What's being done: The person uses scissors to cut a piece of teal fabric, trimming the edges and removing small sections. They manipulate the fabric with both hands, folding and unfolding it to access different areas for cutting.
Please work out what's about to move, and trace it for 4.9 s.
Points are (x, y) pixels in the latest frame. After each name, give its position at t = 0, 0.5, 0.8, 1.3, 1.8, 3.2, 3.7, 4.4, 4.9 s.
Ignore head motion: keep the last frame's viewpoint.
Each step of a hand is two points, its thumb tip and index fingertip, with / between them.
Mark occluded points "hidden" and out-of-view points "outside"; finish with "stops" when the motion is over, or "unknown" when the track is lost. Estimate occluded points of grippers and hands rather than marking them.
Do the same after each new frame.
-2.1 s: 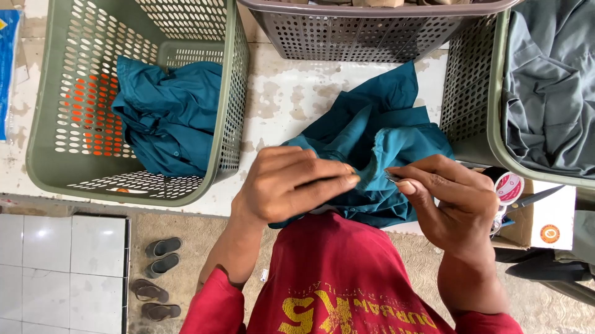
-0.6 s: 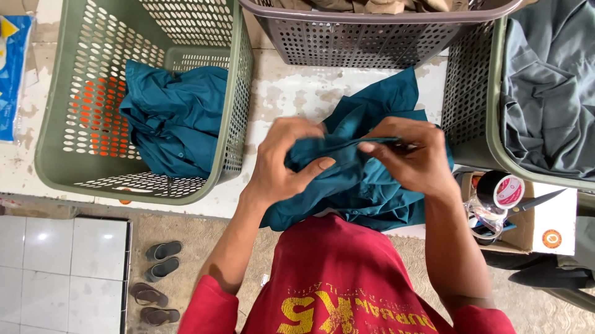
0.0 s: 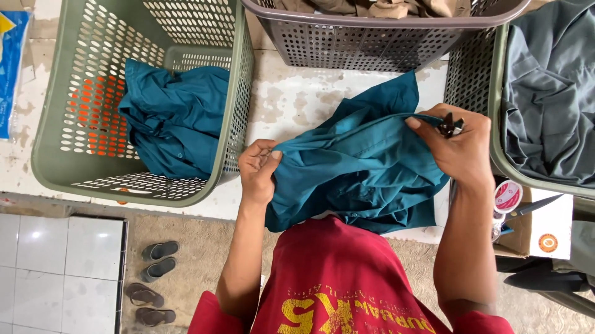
teal shirt: (358, 162) (354, 163) (348, 162) (350, 161) (356, 175) (336, 158) (353, 163) (357, 165) (360, 167)
small black thread snips: (449, 125) (372, 151) (385, 146) (409, 149) (397, 158) (372, 147) (386, 157) (388, 151) (402, 137)
left hand: (278, 152)/(279, 148) (289, 133)/(293, 148) (275, 128)/(284, 144) (252, 130)/(262, 145) (323, 169)/(364, 135) (237, 123)/(227, 151) (307, 181)/(268, 134) (320, 149)/(328, 134) (329, 159)/(332, 151)
right hand: (409, 118)/(418, 132) (345, 160)/(342, 152) (357, 138)/(361, 141) (370, 151)/(372, 147) (361, 168)/(351, 146) (340, 158)/(353, 117) (385, 142)/(373, 150) (360, 156)/(356, 145) (377, 137)/(381, 139)

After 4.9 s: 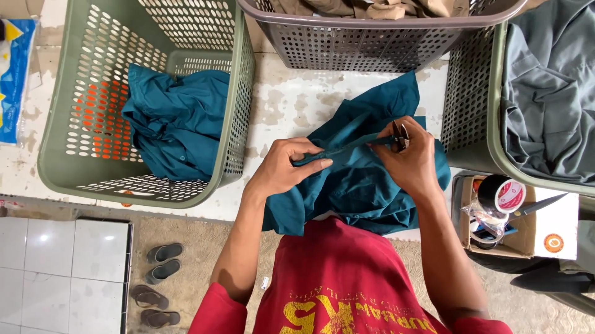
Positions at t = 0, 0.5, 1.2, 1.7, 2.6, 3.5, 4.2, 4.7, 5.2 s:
teal shirt: (358, 167) (338, 160) (333, 132) (375, 134) (344, 144) (347, 154) (365, 152) (360, 148) (361, 137)
small black thread snips: (400, 137) (401, 153) (494, 140) hidden hidden (419, 155) (431, 98) (446, 95) (363, 148)
left hand: (327, 159)/(330, 151) (282, 95)/(286, 93) outside/(194, 5) (273, 55)/(241, 24) (272, 141)/(274, 146) (284, 157)/(267, 164) (321, 133)/(308, 137) (294, 102)/(303, 109) (276, 99)/(296, 89)
right hand: (374, 138)/(378, 140) (374, 163)/(389, 161) (456, 147)/(474, 151) unknown

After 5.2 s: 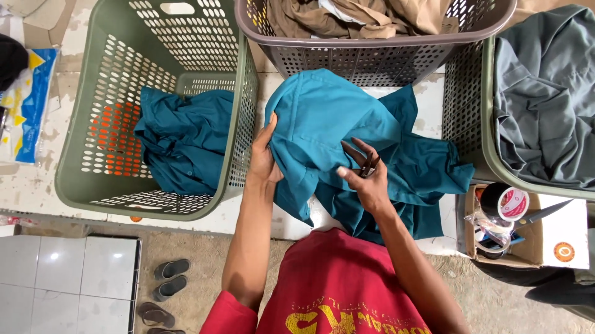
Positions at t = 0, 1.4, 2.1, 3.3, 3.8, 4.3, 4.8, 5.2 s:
teal shirt: (358, 148) (357, 160) (358, 164) (353, 161) (348, 157) (364, 157) (344, 156) (348, 156)
small black thread snips: (361, 160) (452, 132) (438, 136) (345, 197) (375, 220) (353, 195) (398, 204) (401, 212)
left hand: (275, 115)/(295, 105) (280, 101)/(261, 107) (296, 178)/(301, 180) (277, 184)/(291, 190) (247, 180)/(265, 192) (300, 159)/(303, 169) (235, 164)/(234, 159) (296, 156)/(262, 150)
right hand: (340, 166)/(354, 140) (419, 124)/(425, 127) (418, 135)/(422, 135) (335, 179)/(333, 159) (371, 185)/(355, 172) (352, 173)/(344, 156) (389, 177)/(381, 157) (394, 175)/(382, 167)

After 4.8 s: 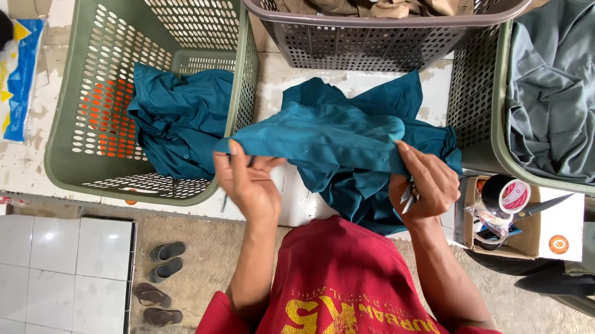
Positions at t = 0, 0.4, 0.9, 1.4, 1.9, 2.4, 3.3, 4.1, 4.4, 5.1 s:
teal shirt: (353, 144) (357, 144) (360, 145) (358, 141) (362, 143) stops
small black thread snips: (409, 196) (410, 204) (415, 199) (395, 211) (411, 206) (407, 196) (383, 184) (384, 184) (381, 183) (407, 183)
left hand: (237, 149)/(236, 143) (302, 142)/(265, 134) (334, 168)/(288, 145) (340, 183)/(301, 148) (342, 192)/(299, 152) (346, 189)/(302, 149) stops
right hand: (401, 167)/(393, 146) (404, 165)/(393, 156) (369, 186)/(371, 168) (356, 186)/(347, 179) (356, 189)/(354, 188) (368, 172)/(365, 178) (373, 184)/(369, 162) (374, 181)/(367, 169) (372, 182)/(367, 167) (383, 181)/(378, 160)

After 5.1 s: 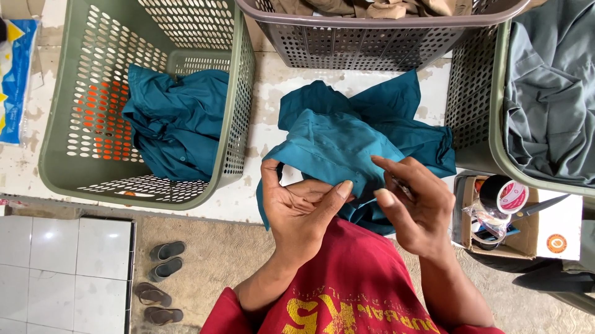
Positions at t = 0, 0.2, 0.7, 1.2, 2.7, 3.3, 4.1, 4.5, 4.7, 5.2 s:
small black thread snips: (402, 188) (389, 190) (384, 196) (389, 196) (391, 193) (389, 193) (394, 188) (373, 193) (388, 207) (391, 212)
left hand: (345, 194)/(299, 156) (348, 195)/(300, 154) (307, 156)/(259, 129) (289, 154)/(321, 165) (357, 195)/(352, 179) (360, 192)/(354, 179) (355, 189)/(350, 174) (303, 159)/(319, 161) (268, 154)/(285, 156) (334, 165)/(351, 171)
right hand: (377, 187)/(372, 165) (354, 182)/(353, 172) (333, 200)/(354, 176) (375, 168)/(372, 162) (383, 194)/(376, 178) (382, 193)/(377, 184) (391, 194)/(384, 166) (361, 169)/(374, 155) (384, 169)/(382, 163) (384, 175)/(377, 169)

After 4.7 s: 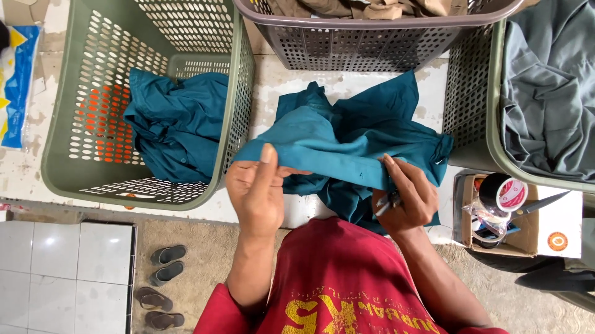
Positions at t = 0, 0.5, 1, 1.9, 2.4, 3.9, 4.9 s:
small black thread snips: (387, 204) (390, 209) (396, 201) (378, 194) (376, 192) (379, 193) (370, 188)
left hand: (268, 152)/(285, 154) (333, 163)/(350, 169) (339, 186)/(348, 181) (348, 194)/(357, 185) (344, 194)/(354, 185) (352, 193)/(357, 183) (356, 194)/(358, 182)
right hand: (383, 167)/(380, 161) (383, 173)/(376, 166) (387, 225)/(383, 169) (370, 194)/(370, 178) (370, 192)/(368, 179) (374, 196)/(376, 182) (371, 189)/(371, 180)

